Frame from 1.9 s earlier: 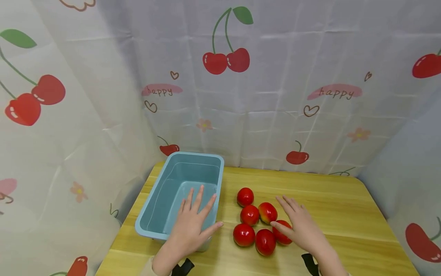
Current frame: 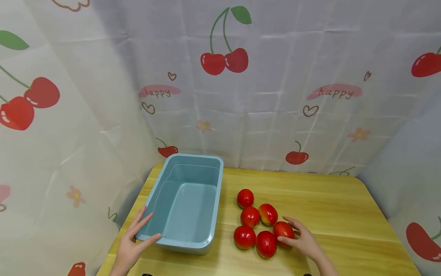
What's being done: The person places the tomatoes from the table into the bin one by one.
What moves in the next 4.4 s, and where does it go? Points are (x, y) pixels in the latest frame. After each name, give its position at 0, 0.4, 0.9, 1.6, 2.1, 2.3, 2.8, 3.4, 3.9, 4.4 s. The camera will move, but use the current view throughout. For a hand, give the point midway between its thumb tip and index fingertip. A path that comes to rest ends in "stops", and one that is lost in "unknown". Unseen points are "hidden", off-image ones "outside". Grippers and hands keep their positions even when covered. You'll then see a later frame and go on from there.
red tomato: (283, 232) (283, 232) (283, 228) (278, 211) (266, 200) (258, 196) (236, 191) (213, 198) (201, 188) (201, 188)
right hand: (282, 226) (282, 229) (283, 225) (277, 209) (266, 199) (259, 195) (236, 190) (213, 196) (211, 197) (225, 190)

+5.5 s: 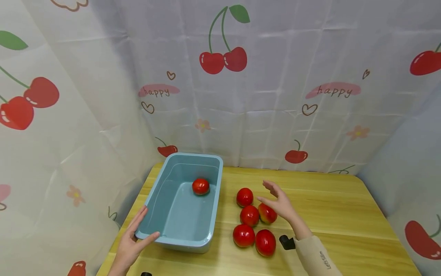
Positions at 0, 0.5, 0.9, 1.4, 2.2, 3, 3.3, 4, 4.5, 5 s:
red and yellow tomato: (267, 213) (267, 213) (267, 213) (267, 212) (268, 206) (264, 194) (259, 190) (240, 186) (226, 185) (211, 190)
right hand: (262, 189) (265, 199) (267, 204) (268, 207) (267, 203) (264, 192) (259, 188) (240, 184) (224, 184) (211, 188)

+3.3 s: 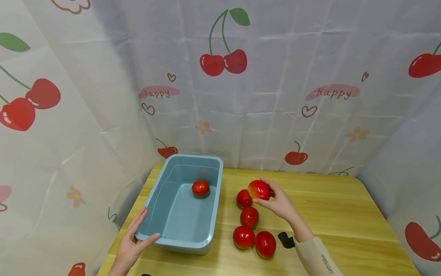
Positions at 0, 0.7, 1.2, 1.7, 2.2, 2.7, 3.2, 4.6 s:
red and yellow tomato: (259, 191) (240, 187) (225, 186) (212, 191) (204, 197) (201, 202) (169, 232) (169, 232)
right hand: (258, 189) (240, 185) (224, 185) (211, 189) (202, 196) (198, 201) (201, 201) (221, 181)

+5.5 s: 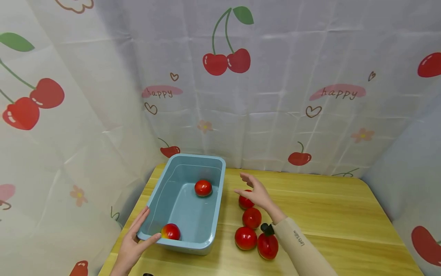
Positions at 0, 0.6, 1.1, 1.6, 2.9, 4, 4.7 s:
red tomato with yellow top: (246, 200) (246, 200) (247, 199) (247, 198) (248, 194) (242, 186) (236, 183)
dark red tomato: (267, 246) (267, 246) (271, 246) (272, 250) (273, 262) stops
right hand: (239, 182) (243, 186) (243, 190) (244, 194) (247, 191) (241, 183) (233, 180)

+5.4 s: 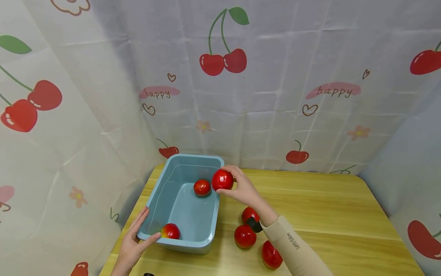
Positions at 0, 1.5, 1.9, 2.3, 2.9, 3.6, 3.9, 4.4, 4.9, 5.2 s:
red tomato with yellow top: (223, 181) (205, 194) (204, 198) (193, 230) stops
right hand: (221, 179) (202, 194) (200, 197) (200, 197) (204, 194) (213, 189) (217, 188) (225, 189) (230, 191) (236, 192)

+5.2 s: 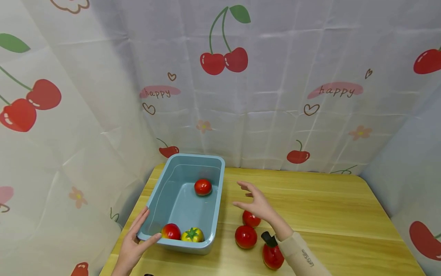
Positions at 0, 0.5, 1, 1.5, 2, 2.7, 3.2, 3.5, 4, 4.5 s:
red tomato: (252, 219) (252, 219) (252, 219) (252, 219) (252, 219) (252, 215) (252, 213) (253, 210) (253, 207) (250, 202)
dark red tomato: (273, 256) (273, 256) (273, 256) (273, 256) (277, 262) (281, 268) stops
right hand: (236, 192) (243, 194) (245, 198) (246, 202) (246, 206) (248, 210) (248, 210) (248, 206) (248, 201) (246, 197)

